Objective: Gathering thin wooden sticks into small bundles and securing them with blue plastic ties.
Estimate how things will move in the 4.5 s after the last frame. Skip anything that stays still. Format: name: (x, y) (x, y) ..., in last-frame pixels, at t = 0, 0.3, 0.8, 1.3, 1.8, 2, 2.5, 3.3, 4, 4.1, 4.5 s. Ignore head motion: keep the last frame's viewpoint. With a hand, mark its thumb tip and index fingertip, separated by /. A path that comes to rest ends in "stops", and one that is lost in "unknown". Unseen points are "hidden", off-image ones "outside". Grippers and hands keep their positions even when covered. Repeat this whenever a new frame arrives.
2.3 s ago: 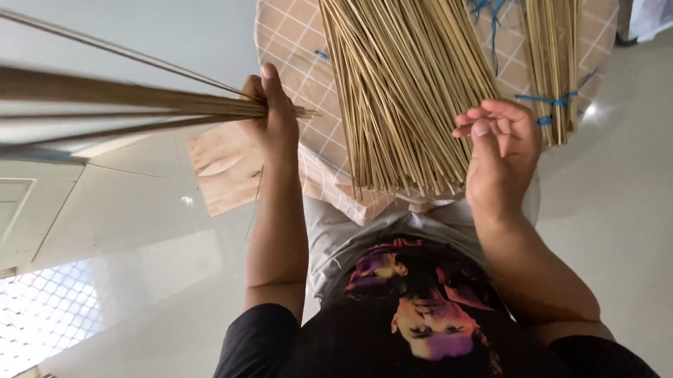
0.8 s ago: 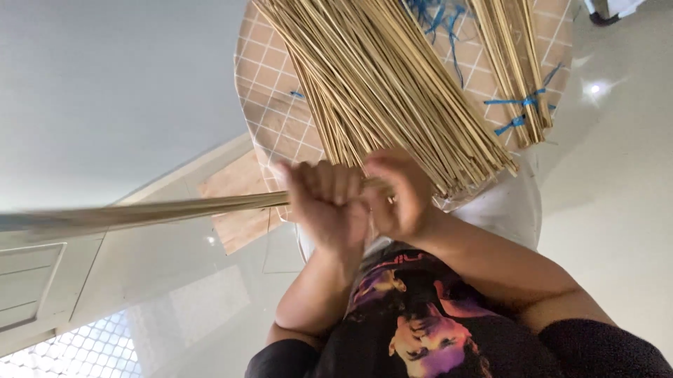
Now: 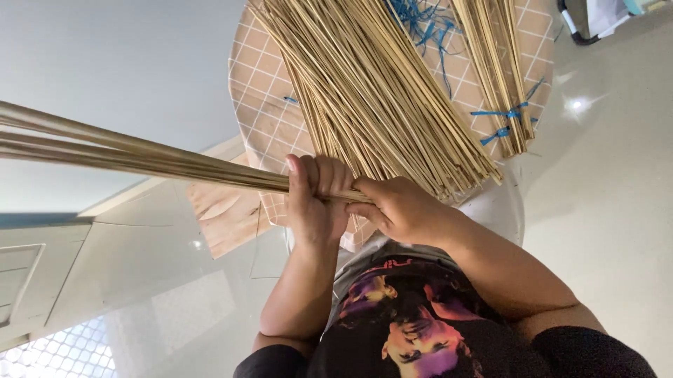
small bundle of wooden sticks: (173, 166) (172, 176) (170, 184) (161, 160) (196, 100) (159, 119) (163, 205) (185, 232) (263, 230) (274, 238) (255, 233)
left hand: (284, 159)/(308, 190) (246, 153)/(273, 189) (260, 163)/(289, 200) (305, 158)/(323, 193) (333, 147)/(351, 180) (308, 159)/(333, 188) (245, 172)/(279, 204) (262, 234)/(286, 251) (368, 212)/(361, 198) (368, 208)/(356, 218) (299, 170)/(293, 182)
right hand: (352, 206)/(354, 200) (362, 199)/(349, 171) (350, 200)/(351, 191) (366, 208)/(372, 206) (359, 198)/(357, 210) (356, 209)/(353, 211) (390, 193)/(369, 152) (352, 239)/(341, 243) (378, 203)/(386, 199) (380, 192)/(388, 185) (391, 46)/(384, 56)

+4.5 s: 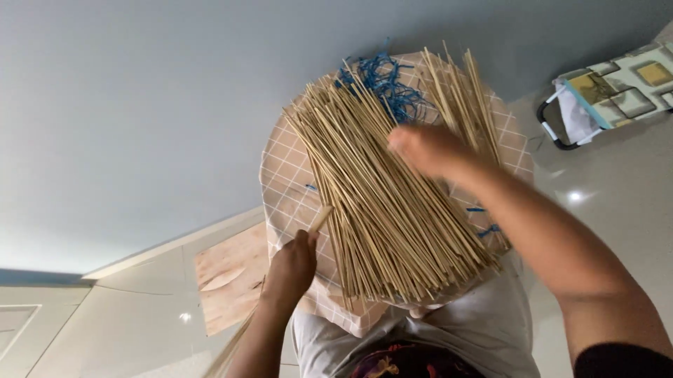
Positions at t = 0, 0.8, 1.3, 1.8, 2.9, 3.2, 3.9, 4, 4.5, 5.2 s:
small bundle of wooden sticks: (268, 296) (266, 301) (315, 284) (325, 288) (334, 285) (334, 293) (335, 300) (337, 300) (330, 300) (302, 328)
blue plastic tie: hidden (404, 64) (398, 187) (420, 241) (397, 209) (363, 226) (397, 245) (393, 268) (399, 276) (401, 304)
left hand: (315, 237)/(307, 247) (308, 234)/(305, 246) (372, 255)/(364, 258) (392, 267)/(387, 230) (378, 253)/(363, 210) (381, 268)/(381, 234) (383, 282)/(394, 243) (384, 281)/(396, 245) (382, 283)/(393, 253) (385, 295)/(380, 268)
right hand: (398, 141)/(392, 147) (403, 36)/(400, 33) (389, 158)/(383, 147) (413, 236)/(405, 218) (442, 216)/(434, 221) (399, 236)/(396, 231) (416, 256)/(418, 275) (419, 256)/(425, 277) (421, 293)/(409, 290) (398, 272)/(389, 265)

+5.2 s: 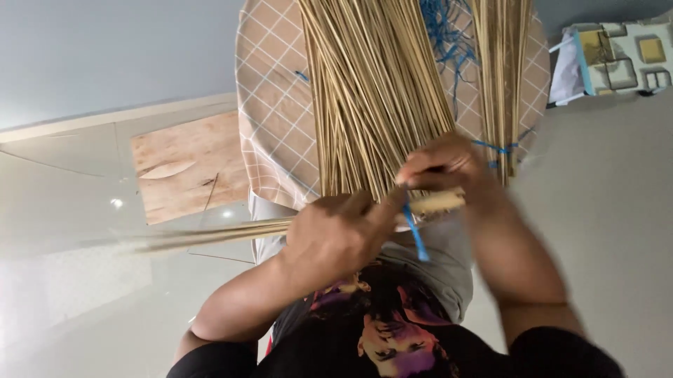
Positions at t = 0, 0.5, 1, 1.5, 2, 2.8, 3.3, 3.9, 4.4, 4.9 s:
small bundle of wooden sticks: (300, 224) (291, 223) (296, 229) (249, 198) (280, 103) (307, 70) (382, 82) (394, 86) (389, 96) (390, 97)
blue plastic tie: (410, 218) (395, 209) (374, 201) (405, 207) (430, 197) (453, 188) (454, 183) (424, 173) (405, 171) (405, 167)
left hand: (399, 205)/(401, 176) (384, 195)/(398, 176) (355, 200)/(374, 182) (393, 200)/(394, 192) (427, 189)/(415, 193) (432, 180)/(437, 179) (438, 196)/(444, 181) (413, 182)/(412, 177) (395, 176)/(397, 174) (396, 173)/(399, 169)
right hand: (410, 188)/(403, 178) (411, 206)/(406, 201) (392, 194)/(383, 187) (396, 220)/(395, 218) (429, 200)/(431, 200) (438, 191)/(440, 184) (439, 188)/(437, 187) (449, 187)/(422, 177) (407, 179)/(425, 167) (398, 186)/(405, 172)

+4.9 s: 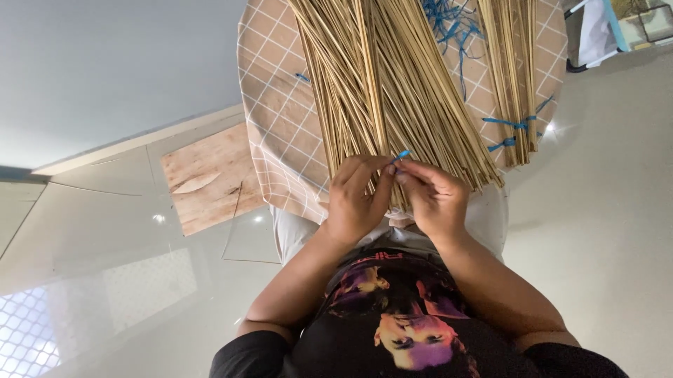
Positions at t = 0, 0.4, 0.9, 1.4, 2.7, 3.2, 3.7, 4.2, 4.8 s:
small bundle of wooden sticks: (374, 89) (382, 92) (383, 94) (384, 102) (383, 100) (377, 103) (314, 72) (308, 56) (173, 51)
blue plastic tie: (399, 159) (402, 167) (407, 170) (398, 182) (394, 177) (399, 202) (352, 192) (334, 181) (281, 160)
left hand: (389, 167)/(391, 162) (383, 171)/(388, 167) (393, 176)/(394, 173) (386, 187)/(381, 168) (364, 179)/(367, 175) (362, 172)/(362, 157) (333, 111)/(345, 127) (321, 99)/(330, 109) (237, 89)/(248, 111)
right hand: (396, 178)/(401, 164) (404, 170)/(406, 155) (398, 175)/(396, 167) (395, 191)/(393, 176) (423, 179)/(423, 177) (395, 221)/(393, 188) (385, 210)/(383, 178) (407, 113)/(407, 88) (407, 116)/(404, 92)

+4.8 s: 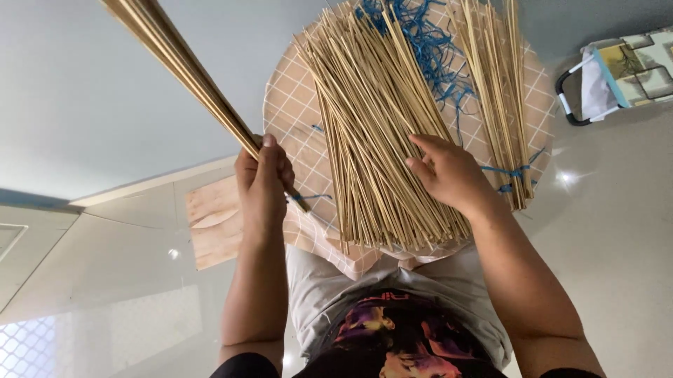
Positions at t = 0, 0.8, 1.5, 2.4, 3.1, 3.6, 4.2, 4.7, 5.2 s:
small bundle of wooden sticks: (216, 105) (216, 189) (514, 91) (502, 104) stops
blue plastic tie: (301, 198) (362, 217) (520, 172) (511, 172) stops
pair of thin wooden sticks: hidden hidden hidden hidden hidden (300, 127) (242, 107) (243, 93) (249, 85)
left hand: (266, 136)/(273, 154) (289, 191)/(299, 222) (335, 173)/(316, 178) (331, 190)/(333, 191) (342, 202)/(335, 202) (346, 185)/(359, 163) (280, 161)/(300, 167) (283, 160)/(302, 165) (283, 159)/(306, 162)
right hand: (414, 161)/(412, 140) (388, 245)/(384, 212) (528, 171)/(533, 161) (519, 181)/(533, 167) (411, 201)/(414, 192) (373, 220)/(368, 210) (408, 193)/(414, 189) (430, 187)/(430, 181) (436, 175)/(433, 171)

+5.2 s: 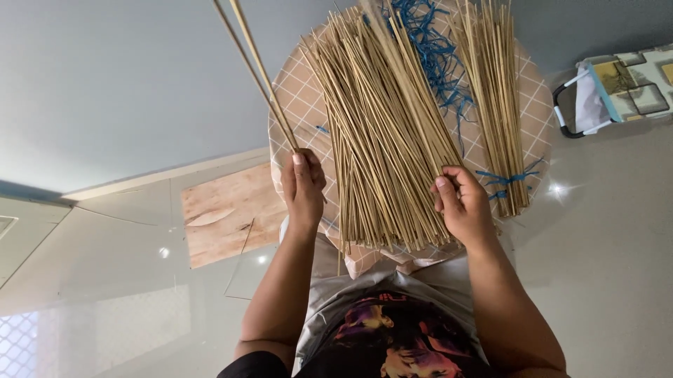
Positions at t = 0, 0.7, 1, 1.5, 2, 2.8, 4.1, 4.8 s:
pair of thin wooden sticks: (263, 84) (350, 88) (321, 77) (242, 70) (183, 75) (145, 115) (91, 134) hidden
few thin wooden sticks: (413, 105) (440, 106) (412, 103) (407, 125) (411, 117) (596, 116) (563, 162) (557, 156)
single thin wooden stick: hidden (394, 97) (357, 117) (326, 128) (321, 141) (370, 144) (367, 167) (424, 167)
left hand: (293, 157)/(314, 162) (355, 156)/(370, 155) (369, 157)/(372, 157) (282, 89)/(294, 87) (217, 64)/(206, 44) (205, 130)/(202, 126) (202, 160)/(193, 153) (291, 216)/(292, 203)
right hand: (442, 179)/(438, 176) (405, 190)/(411, 184) (396, 203)/(396, 195) (406, 234)/(405, 225) (445, 241)/(439, 230) (527, 161)/(531, 146) (522, 163)/(534, 155) (585, 107)/(590, 106)

